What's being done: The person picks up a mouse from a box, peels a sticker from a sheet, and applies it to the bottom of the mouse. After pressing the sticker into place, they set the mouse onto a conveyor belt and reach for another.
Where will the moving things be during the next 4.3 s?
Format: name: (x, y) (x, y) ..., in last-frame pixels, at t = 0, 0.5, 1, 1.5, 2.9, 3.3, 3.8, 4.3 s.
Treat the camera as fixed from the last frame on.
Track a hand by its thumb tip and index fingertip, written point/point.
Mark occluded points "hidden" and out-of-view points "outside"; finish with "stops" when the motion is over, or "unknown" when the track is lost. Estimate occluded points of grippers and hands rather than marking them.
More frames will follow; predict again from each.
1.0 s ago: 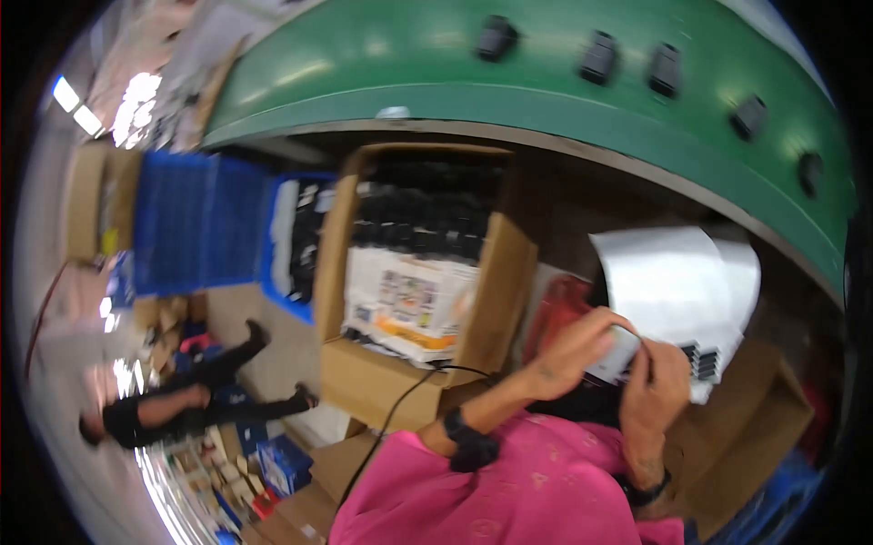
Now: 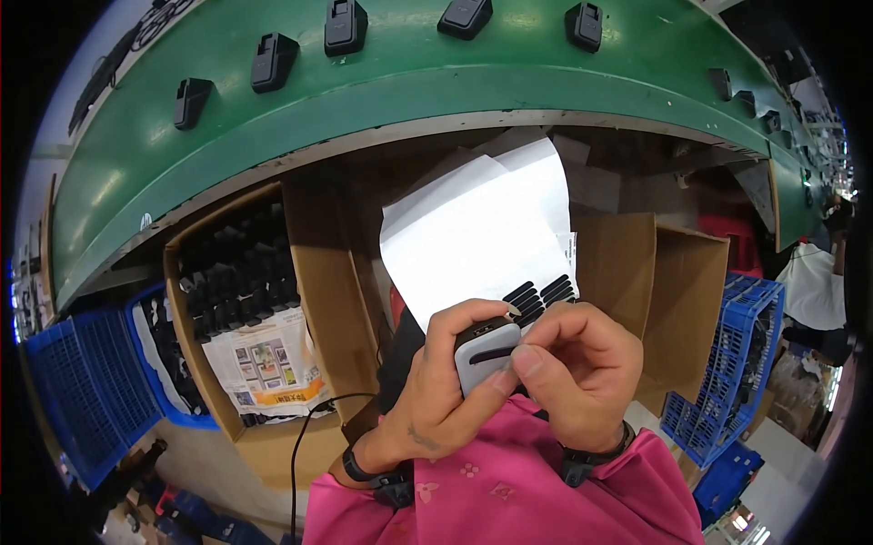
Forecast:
black mouse with grey base: (487, 354) (490, 353) (488, 351) (486, 346) (194, 323) (298, 325) stops
black mouse with grey base: (192, 102) (192, 102) (192, 102) (192, 102) (192, 102) (192, 102) (192, 102) (160, 125)
white sticker sheet: (471, 245) (471, 245) (471, 245) (471, 245) (496, 242) (492, 242) (483, 250) (469, 242)
left hand: (511, 374)/(495, 305) (511, 369)/(495, 300) (510, 369)/(492, 300) (509, 361)/(491, 296) (216, 298)/(209, 308) (310, 330)/(294, 322) (302, 327)/(298, 327) (179, 113)/(161, 99)
right hand: (527, 350)/(531, 343) (521, 348)/(526, 344) (515, 344)/(521, 341) (514, 336)/(523, 332) (584, 256)/(580, 268) (584, 257)/(580, 269) (583, 271)/(579, 282) (543, 306)/(560, 277)

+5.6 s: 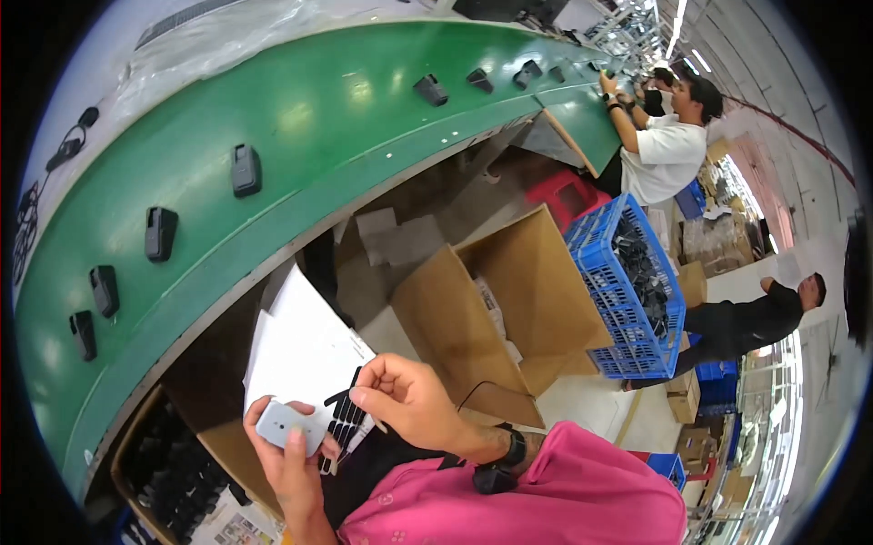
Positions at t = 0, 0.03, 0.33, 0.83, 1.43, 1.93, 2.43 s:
black mouse with grey base: (293, 426) (292, 431) (334, 429) (338, 432) stops
black strip sticker: (337, 396) (333, 401) (329, 426) stops
left hand: (302, 426)/(269, 393) (305, 430)/(270, 396) (350, 438)/(318, 395) (351, 441)/(323, 399) stops
right hand: (363, 396)/(364, 391) (361, 399)/(362, 394) (354, 415)/(357, 410) (348, 424)/(352, 416) (341, 421)/(347, 413) (346, 419)/(349, 413) (352, 408)/(365, 403)

